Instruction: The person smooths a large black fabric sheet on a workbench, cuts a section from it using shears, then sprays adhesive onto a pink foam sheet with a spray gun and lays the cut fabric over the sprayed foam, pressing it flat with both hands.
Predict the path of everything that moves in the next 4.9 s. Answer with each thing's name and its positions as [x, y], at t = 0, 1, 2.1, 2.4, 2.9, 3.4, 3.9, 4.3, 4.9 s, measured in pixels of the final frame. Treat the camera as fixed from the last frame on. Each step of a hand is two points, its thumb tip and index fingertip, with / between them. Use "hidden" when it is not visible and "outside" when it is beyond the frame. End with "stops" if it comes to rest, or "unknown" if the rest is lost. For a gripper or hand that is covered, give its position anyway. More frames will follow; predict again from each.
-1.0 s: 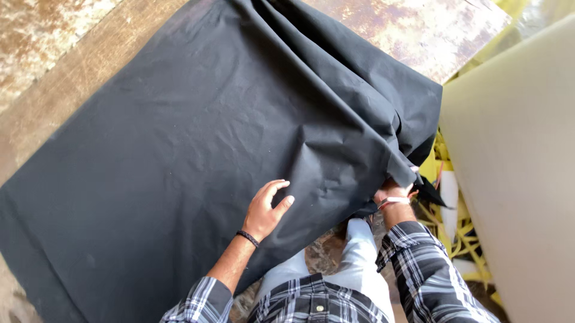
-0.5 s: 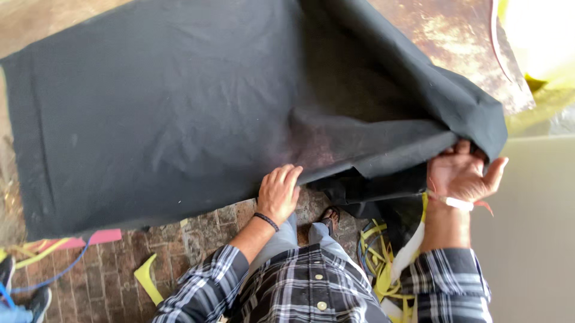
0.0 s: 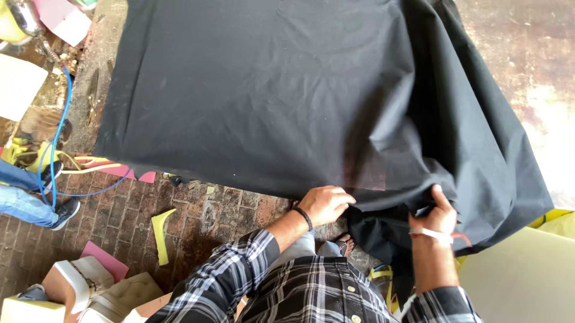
large black fabric sheet: [310, 103] [302, 116] [309, 91] [314, 92] [298, 96] [305, 80] [321, 75] [326, 78] [338, 105]
left hand: [347, 202]/[353, 199] [392, 215]/[409, 187] [321, 106]/[298, 88] [328, 103]/[305, 83] [406, 97]/[402, 70] [325, 30]/[324, 7] [335, 19]/outside [335, 17]/outside [340, 86]/[341, 59]
right hand: [441, 186]/[437, 179] [419, 264]/[400, 277] outside outside [468, 4]/outside [369, 28]/[364, 17] outside [377, 4]/outside [363, 79]/[403, 69]

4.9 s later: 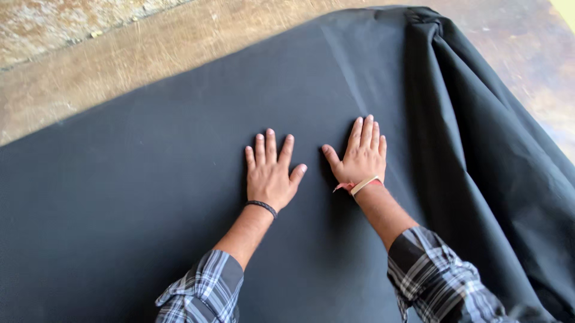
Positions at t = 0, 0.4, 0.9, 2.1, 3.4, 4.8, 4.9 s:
large black fabric sheet: [310, 188] [285, 219] [236, 238] [154, 195] [173, 272] [292, 173] [287, 160]
left hand: [302, 165]/[287, 135] [381, 284]/[371, 245] [171, 306]/[134, 290] [109, 127]/[87, 101] outside [271, 113]/[254, 82] [272, 95]/[255, 63]
right hand: [324, 147]/[362, 119] [384, 266]/[419, 237] [347, 270]/[358, 237] [129, 109]/[141, 75] outside [297, 120]/[317, 87] [290, 100]/[309, 67]

